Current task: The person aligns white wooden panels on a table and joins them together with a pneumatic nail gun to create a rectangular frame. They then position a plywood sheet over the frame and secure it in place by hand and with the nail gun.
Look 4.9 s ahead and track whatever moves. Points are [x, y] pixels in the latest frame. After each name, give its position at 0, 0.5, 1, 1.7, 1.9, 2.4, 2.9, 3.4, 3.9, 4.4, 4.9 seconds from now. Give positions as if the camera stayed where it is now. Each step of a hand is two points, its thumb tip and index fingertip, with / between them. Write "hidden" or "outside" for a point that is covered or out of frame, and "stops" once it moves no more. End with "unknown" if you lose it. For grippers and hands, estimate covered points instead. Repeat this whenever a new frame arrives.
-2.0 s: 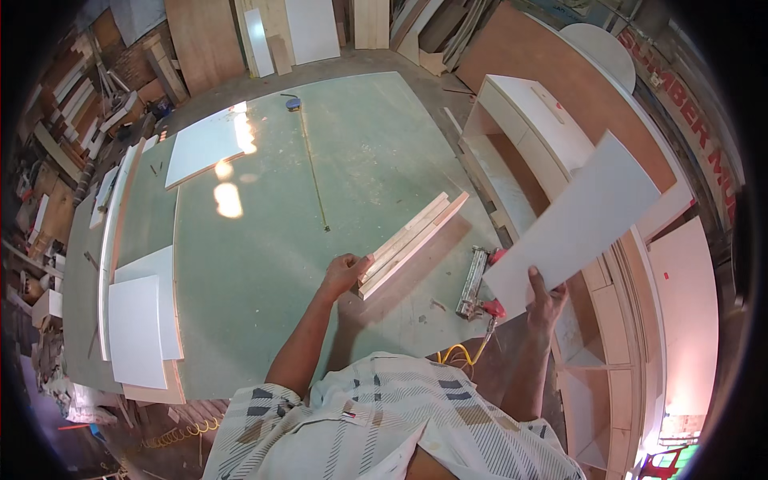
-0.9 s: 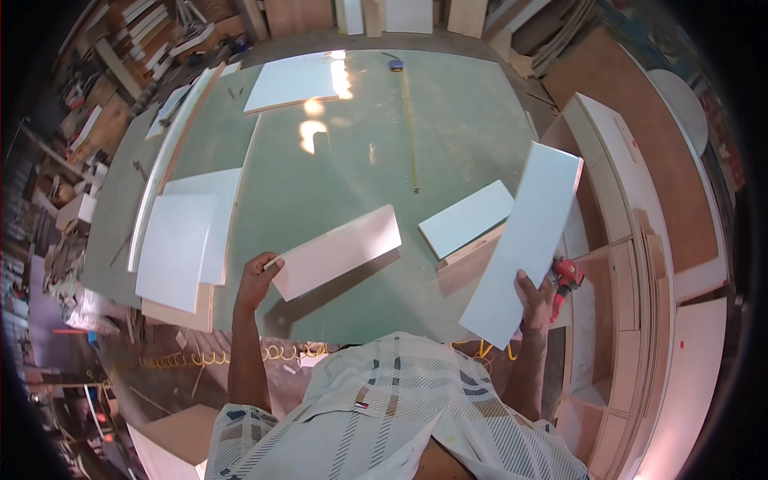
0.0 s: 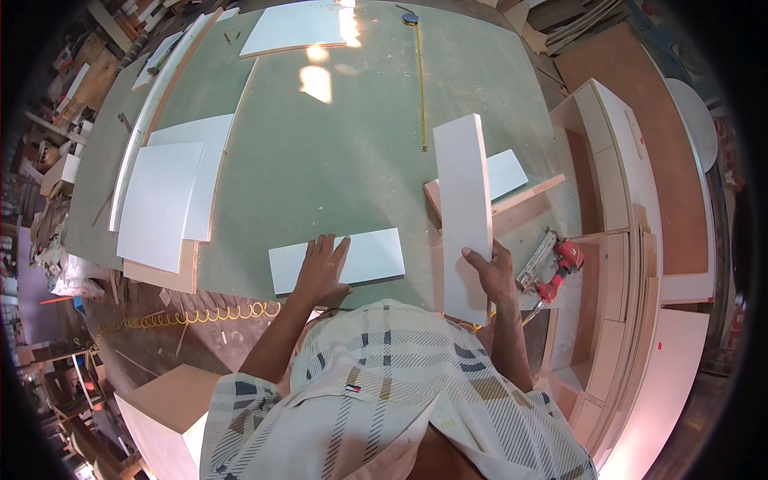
long white wooden panel: [464, 216] [422, 208] [408, 185] [404, 190] stops
short white wooden panel: [337, 260] [329, 244] [333, 271] [330, 272] [329, 273] [319, 269] stops
left hand: [346, 285]/[345, 236] [351, 254]/[352, 233] [353, 278]/[353, 267] [376, 279]/[368, 266] [373, 278]/[362, 270] [363, 277]/[356, 268] [385, 277]/[370, 264] [390, 277]/[370, 265] [391, 275]/[369, 264] [391, 274]/[395, 237] [388, 274]/[400, 243]
right hand: [468, 248]/[472, 239] [424, 218]/[429, 212] [405, 207]/[418, 200] [407, 285]/[406, 261] [405, 277]/[403, 262] [392, 278]/[396, 261] [392, 279]/[398, 263] [392, 276]/[395, 264] [391, 275]/[394, 264] [391, 277]/[393, 259] [387, 276]/[395, 268]

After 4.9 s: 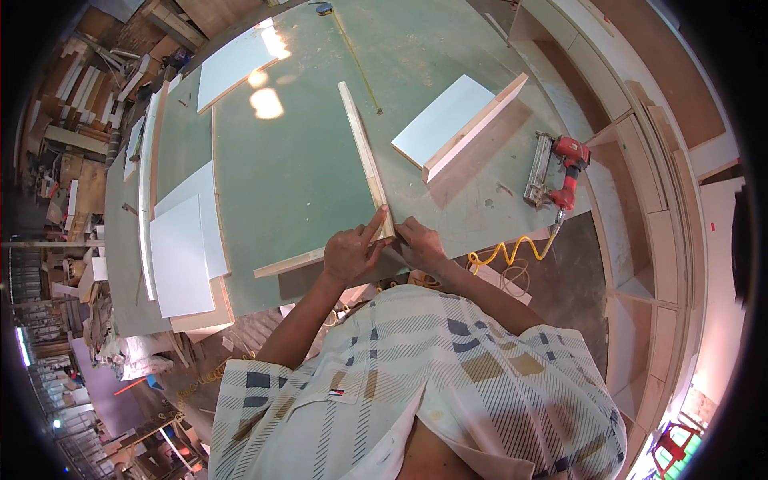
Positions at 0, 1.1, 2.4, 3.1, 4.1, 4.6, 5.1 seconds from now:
long white wooden panel: [367, 160] [398, 144] stops
red pneumatic nail gun: [558, 169] [558, 172] [443, 248] stops
right hand: [393, 241]/[397, 231] [564, 171]/[576, 174] [444, 255]/[442, 251] [445, 255]/[443, 248] [450, 261]/[440, 250] stops

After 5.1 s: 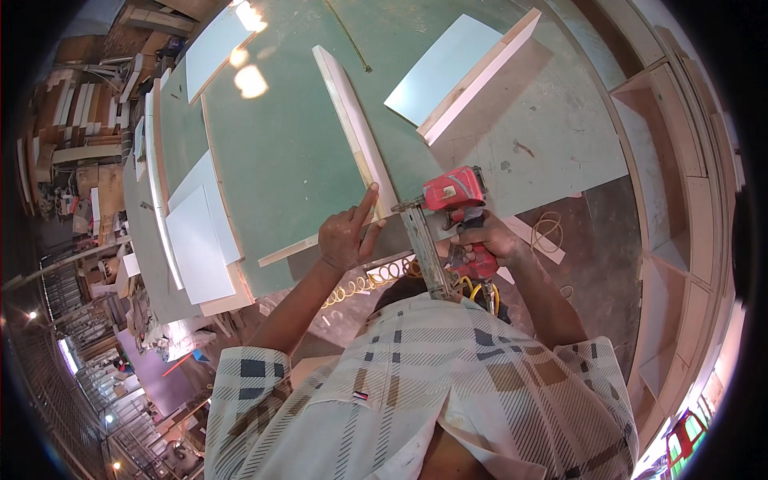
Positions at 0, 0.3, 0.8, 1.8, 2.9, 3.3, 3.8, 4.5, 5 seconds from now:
long white wooden panel: [355, 132] [359, 132] [365, 125] [370, 133] [233, 182] [205, 185] [205, 185] [328, 138] [338, 139]
short white wooden panel: [442, 71] [442, 71] [442, 71] [442, 71] [455, 60] [449, 61] [278, 40] [271, 113] [276, 110]
red pneumatic nail gun: [449, 223] [448, 222] [450, 223] [472, 204] [558, 135] stops
left hand: [381, 219]/[373, 181] [381, 219]/[373, 181] [381, 218]/[372, 182] [378, 219]/[369, 182] [374, 234]/[363, 191] [321, 190]/[319, 170] [272, 57]/[284, 50] [277, 112]/[278, 105] [279, 111]/[284, 103]
right hand: [458, 237]/[449, 220] [459, 237]/[449, 220] [458, 233]/[453, 220] [474, 215]/[475, 204] [406, 78]/[441, 61] [413, 87]/[444, 64] [304, 115]/[309, 60] [366, 175]/[376, 139] [370, 179]/[380, 144]

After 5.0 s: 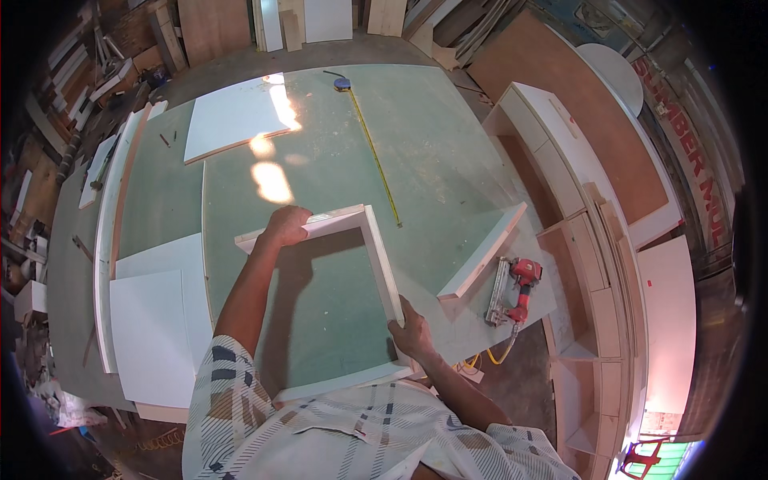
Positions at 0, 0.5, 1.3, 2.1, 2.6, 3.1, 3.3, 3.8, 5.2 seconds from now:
long white wooden panel: [484, 252] [484, 252] [484, 252] [484, 252] [484, 252] [484, 252] [484, 252] [464, 208] [472, 193]
red pneumatic nail gun: [514, 289] [514, 289] [514, 289] [514, 289] [514, 289] [514, 289] [514, 289] [514, 289] [443, 239]
left hand: [302, 230]/[307, 223] [330, 233]/[330, 216] [341, 220]/[351, 215] [343, 223]/[354, 215] [366, 210]/[360, 207] [369, 209]/[360, 209] [369, 209]/[358, 209] [365, 210]/[354, 210] [358, 215]/[350, 214]

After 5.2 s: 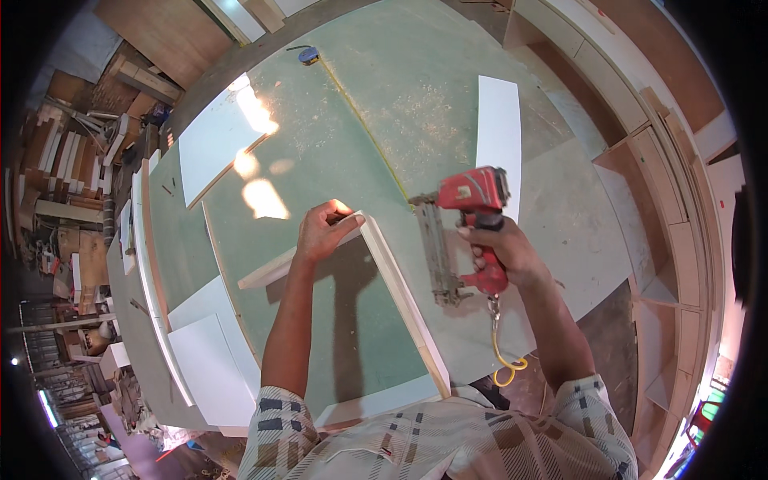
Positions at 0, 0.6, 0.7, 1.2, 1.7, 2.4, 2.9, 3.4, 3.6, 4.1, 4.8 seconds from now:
red pneumatic nail gun: [464, 230] [423, 227] [422, 226] [420, 226] [420, 225] [434, 239] [425, 228] stops
left hand: [357, 217]/[350, 216] [356, 218]/[349, 218] [356, 219]/[350, 218] [357, 220]/[350, 218] [356, 220]/[348, 215] [347, 241]/[351, 226] stops
right hand: [462, 233]/[470, 228] [425, 229]/[425, 223] [424, 229]/[424, 223] [424, 231]/[424, 224] [424, 231]/[423, 223] [438, 241]/[437, 232] [425, 228]/[430, 226] [423, 234]/[423, 227] stops

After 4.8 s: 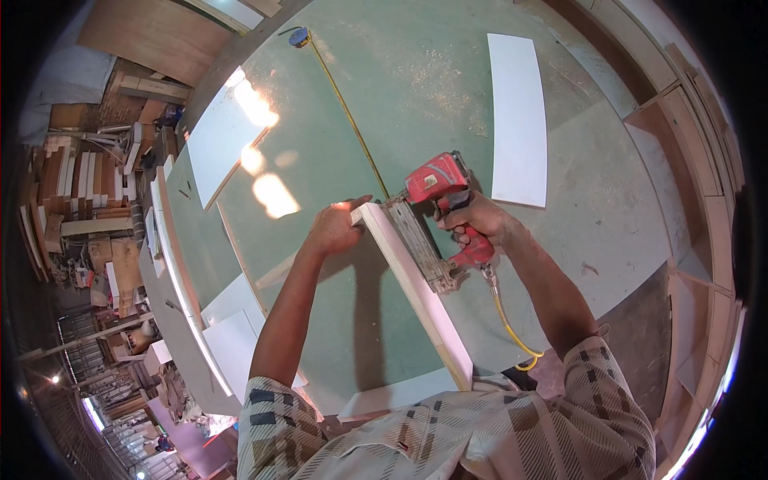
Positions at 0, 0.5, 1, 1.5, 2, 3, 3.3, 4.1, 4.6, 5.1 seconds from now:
long white wooden panel: [419, 293] [419, 293] [419, 293] [419, 293] [404, 305] [316, 364] [314, 347] [301, 346] [306, 361] [304, 391]
short white wooden panel: [397, 394] [397, 394] [397, 394] [397, 394] [368, 409] [419, 373] [423, 368] [396, 368] [404, 376] [399, 404]
short white wooden panel: [307, 256] [306, 256] [306, 257] [310, 248] [298, 255] [301, 266] [307, 254] [298, 257] [303, 283] [298, 331]
long white wooden panel: [518, 119] [518, 119] [518, 119] [518, 119] [518, 119] [514, 121] [527, 112] [472, 338] [414, 350] [411, 360]
red pneumatic nail gun: [438, 216] [436, 215] [435, 215] [571, 253] [587, 242] [603, 232] stops
left hand: [360, 225]/[370, 195] [357, 225]/[367, 192] [357, 224]/[367, 190] [378, 236]/[344, 215] [406, 295]/[381, 282] [304, 364]/[295, 355] [345, 373]/[312, 376] [326, 375]/[308, 366] [332, 381]/[316, 372] [403, 398]/[379, 382]
right hand: [438, 219]/[440, 211] [437, 221]/[436, 214] [437, 220]/[436, 213] [569, 247]/[571, 238] [599, 241]/[602, 243] [500, 159]/[546, 138] [486, 171]/[534, 136] [530, 353]/[500, 308] [463, 362]/[447, 317] [457, 370]/[453, 332]

